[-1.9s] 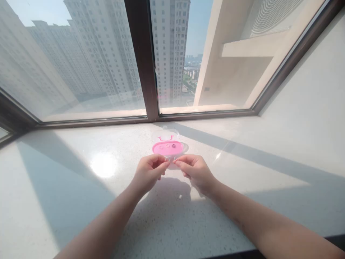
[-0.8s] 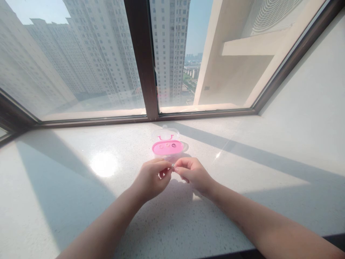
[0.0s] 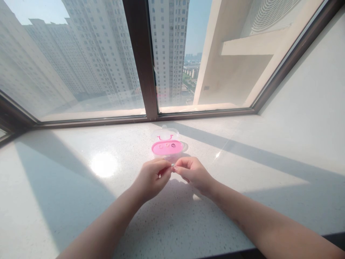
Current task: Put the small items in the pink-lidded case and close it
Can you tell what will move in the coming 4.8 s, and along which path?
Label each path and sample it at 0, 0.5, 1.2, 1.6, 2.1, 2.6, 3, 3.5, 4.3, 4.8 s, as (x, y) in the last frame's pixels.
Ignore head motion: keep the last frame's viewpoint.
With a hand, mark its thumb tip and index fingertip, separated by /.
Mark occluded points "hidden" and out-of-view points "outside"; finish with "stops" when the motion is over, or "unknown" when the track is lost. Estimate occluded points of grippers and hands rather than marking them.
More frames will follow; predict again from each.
small silver ring: (172, 166) (172, 166) (173, 165) (178, 156) (166, 150) (166, 151) (165, 151) (165, 151) hidden hidden
left hand: (170, 168)/(169, 178) (170, 167)/(172, 173) (170, 169)/(173, 175) (150, 150)/(155, 154) (144, 146)/(147, 148) (146, 147)/(149, 149) (146, 145)/(148, 147) (163, 158)/(146, 133) (165, 159)/(161, 141) (162, 151)/(162, 145)
right hand: (173, 169)/(178, 174) (174, 169)/(173, 169) (174, 169)/(176, 170) (179, 159)/(180, 159) (168, 149)/(168, 152) (172, 151)/(171, 155) (173, 137)/(173, 140) (170, 123)/(168, 126) (173, 148)/(169, 146) (172, 156)/(171, 151)

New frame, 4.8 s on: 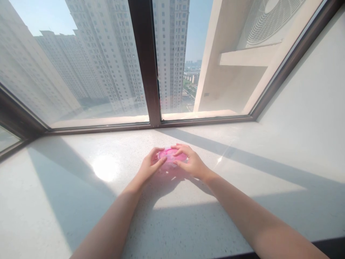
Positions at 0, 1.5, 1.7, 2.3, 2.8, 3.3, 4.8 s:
left hand: (166, 157)/(166, 152) (169, 161)/(165, 152) stops
right hand: (176, 162)/(174, 158) (175, 165)/(168, 153) (178, 160)/(171, 152) (176, 164)/(173, 147) (175, 167)/(174, 148) (175, 166)/(173, 148) (177, 158)/(172, 152)

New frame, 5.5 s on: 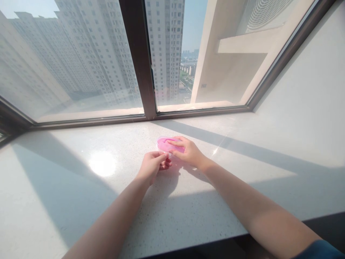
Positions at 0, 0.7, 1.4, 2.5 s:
pink oval case with clear hinged lid: (170, 145) (170, 148) (169, 149) (223, 133)
left hand: (170, 155)/(170, 159) (168, 156)/(161, 134) (167, 156)/(167, 140) (152, 147)/(150, 143)
right hand: (171, 151)/(167, 142) (171, 158)/(165, 143) (171, 158)/(165, 143) (220, 139)/(227, 127)

